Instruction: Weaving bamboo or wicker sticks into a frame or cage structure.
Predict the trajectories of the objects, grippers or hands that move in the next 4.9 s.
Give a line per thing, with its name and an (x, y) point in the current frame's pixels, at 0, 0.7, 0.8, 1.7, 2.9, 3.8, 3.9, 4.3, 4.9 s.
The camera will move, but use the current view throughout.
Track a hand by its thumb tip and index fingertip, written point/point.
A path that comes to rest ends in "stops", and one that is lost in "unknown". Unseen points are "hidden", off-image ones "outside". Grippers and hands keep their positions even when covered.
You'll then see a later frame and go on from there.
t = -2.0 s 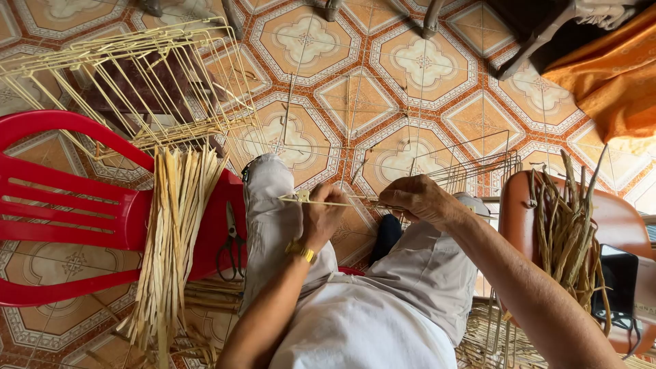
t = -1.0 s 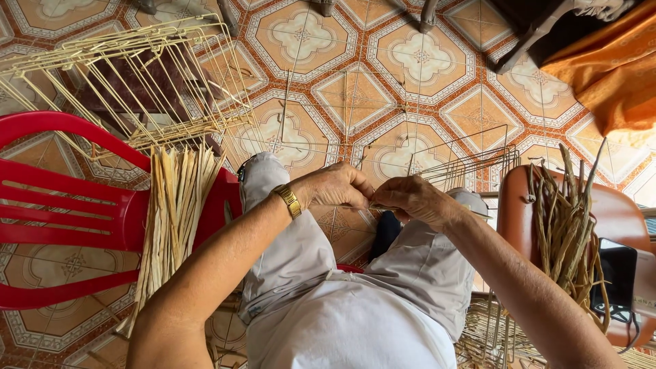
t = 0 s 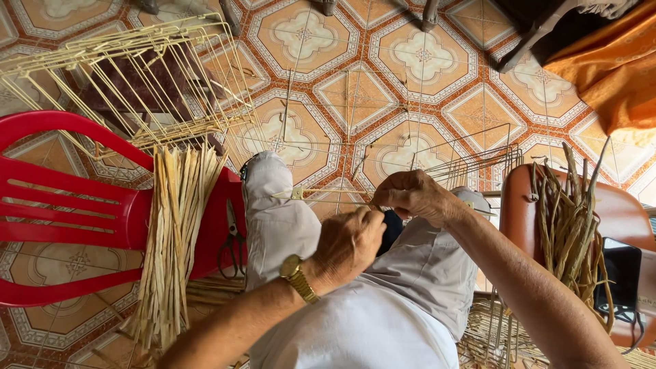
rectangular wire frame: (367, 197) (368, 199) (367, 198) (371, 200) (370, 199) (371, 197) (372, 196) (371, 199) (371, 176)
short dried fiber strip: (371, 205) (374, 203) (373, 202) (375, 197) (372, 200) (381, 198) (383, 197) (378, 203) (381, 170)
left hand: (381, 226)/(374, 226) (378, 210)/(381, 200) (378, 209)/(381, 199) (375, 208)/(371, 205) (368, 207)/(361, 211) (381, 199)/(378, 205) (380, 197)/(377, 203) (377, 208)/(378, 194) (367, 172)/(368, 173)
right hand: (377, 200)/(376, 202) (377, 201)/(381, 197) (379, 200)/(382, 196) (385, 190)/(381, 194) (378, 193)/(372, 196) (391, 204)/(372, 194) (387, 201)/(372, 192) (380, 201)/(383, 196) (395, 163)/(388, 167)

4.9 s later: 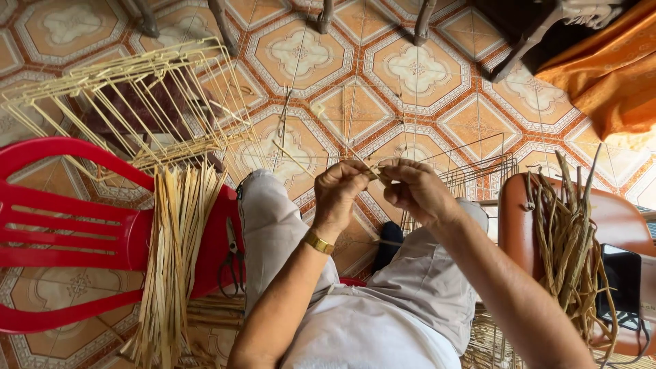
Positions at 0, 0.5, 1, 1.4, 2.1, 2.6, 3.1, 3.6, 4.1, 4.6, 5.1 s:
rectangular wire frame: (367, 180) (382, 208) (380, 215) stops
short dried fiber strip: (377, 174) (384, 197) (383, 206) (386, 208) (378, 213) (387, 209) (386, 211) (384, 198) (384, 192) (382, 197) (383, 201)
left hand: (363, 177)/(364, 178) (372, 199)/(367, 199) (369, 207)/(374, 194) (391, 210)/(391, 209) (368, 223)/(369, 224) (384, 207)/(388, 210) (394, 197)/(387, 196) (380, 192)/(390, 179) (380, 199)/(381, 176) (376, 198)/(376, 189) (386, 210)/(382, 203)
right hand: (390, 167)/(383, 171) (403, 197)/(393, 198) (400, 201)/(391, 203) (395, 203)/(388, 212) (398, 203)/(392, 208) (397, 203)/(391, 210) (392, 204)/(385, 211) (393, 202)/(385, 207) (390, 203)/(394, 189) (387, 199)/(378, 197) (390, 200)/(384, 209)

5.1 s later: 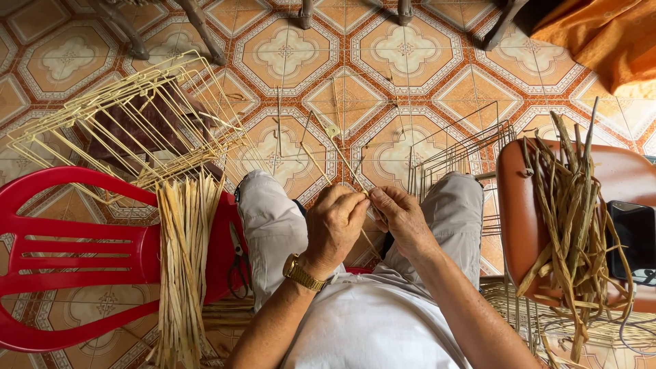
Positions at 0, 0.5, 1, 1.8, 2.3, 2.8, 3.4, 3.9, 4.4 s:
short dried fiber strip: (366, 194) (363, 195) (362, 201) (362, 207) (365, 206) (366, 208) (363, 210) (363, 208) (367, 198)
left hand: (368, 202)/(363, 196) (360, 200)/(357, 208) (362, 217)/(359, 225) (350, 211)/(345, 203) (361, 204)/(360, 205) (367, 225)/(360, 206) (367, 222)/(354, 211) (352, 203)/(350, 204) (368, 212)/(357, 203)
right hand: (374, 191)/(370, 201) (374, 195)/(368, 205) (372, 197)/(364, 200) (366, 215)/(371, 212) (365, 214)/(369, 205) (375, 209)/(380, 211) (369, 214)/(375, 210) (372, 205)/(376, 203) (373, 198)/(376, 192)

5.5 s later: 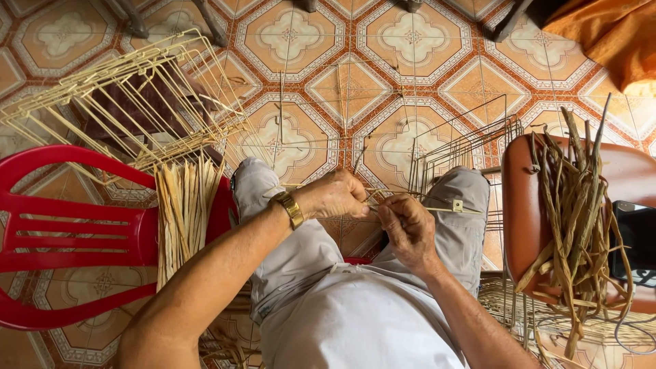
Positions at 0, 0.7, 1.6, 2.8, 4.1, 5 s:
rectangular wire frame: (373, 209) (367, 201) (356, 196) (364, 198) (361, 198) (367, 178)
short dried fiber strip: (373, 195) (371, 189) (364, 188) (367, 188) (372, 186) (368, 162)
black-handled scissors: hidden hidden (233, 243) (231, 239) (339, 249) (269, 196)
left hand: (364, 214)/(352, 213) (364, 199)/(356, 202) (239, 252)/(232, 251) (253, 245)/(227, 245) (347, 259)/(361, 253) (282, 214)/(283, 201)
right hand: (382, 211)/(387, 217) (365, 210)/(373, 195) (375, 193)/(375, 193) (378, 192)/(380, 191) (384, 186)/(385, 188) (369, 169)/(374, 152)

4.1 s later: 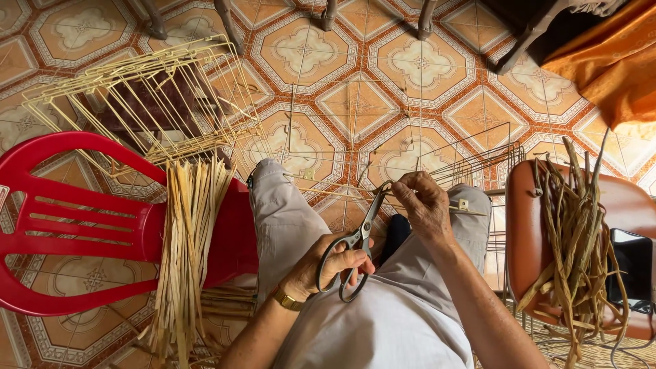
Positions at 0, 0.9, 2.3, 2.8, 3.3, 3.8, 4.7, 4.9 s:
rectangular wire frame: (373, 198) (376, 184) (327, 105) (335, 105) (325, 125) stops
short dried fiber strip: (384, 188) (379, 165) (391, 85) (397, 97) hidden hidden hidden hidden
black-handled scissors: (360, 238) (287, 188) hidden hidden (213, 250) (219, 228) (216, 236) (216, 236)
long pale dried fiber strip: hidden hidden hidden hidden hidden hidden (198, 178) (176, 168)
left hand: (360, 253)/(371, 249) (295, 209)/(295, 197) unknown
right hand: (396, 187)/(396, 190) (379, 172)/(385, 157) (388, 92)/(392, 86) (403, 101)/(407, 99) (448, 214)/(478, 193) (428, 182)/(446, 156) (408, 184)/(418, 165) (413, 192)/(422, 174)

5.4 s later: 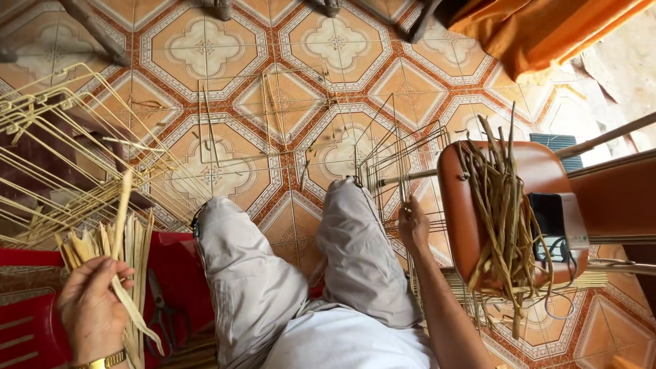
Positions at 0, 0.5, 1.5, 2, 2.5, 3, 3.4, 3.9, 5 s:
long pale dried fiber strip: (117, 256) (137, 262) (186, 267) (203, 322) (255, 247) outside (266, 199) (297, 176) (306, 164)
rectangular wire frame: hidden hidden (411, 159) (390, 164) (324, 227) (322, 241) (323, 241) (329, 242) (338, 237)
left hand: (106, 259)/(106, 258) (128, 264)/(129, 259) (170, 275)/(189, 269) (179, 338)/(212, 311) (255, 238)/(258, 248) outside (265, 203)/(271, 198) (296, 163)/(303, 160) (300, 175)/(299, 177)
right hand: (402, 210)/(407, 196) (414, 221)/(420, 200) (443, 164)/(444, 151) (621, 37)/(620, 17) (325, 135)/(322, 125) (306, 138)/(305, 130) (305, 131)/(302, 131) (318, 120)/(313, 121) (328, 127)/(328, 128)

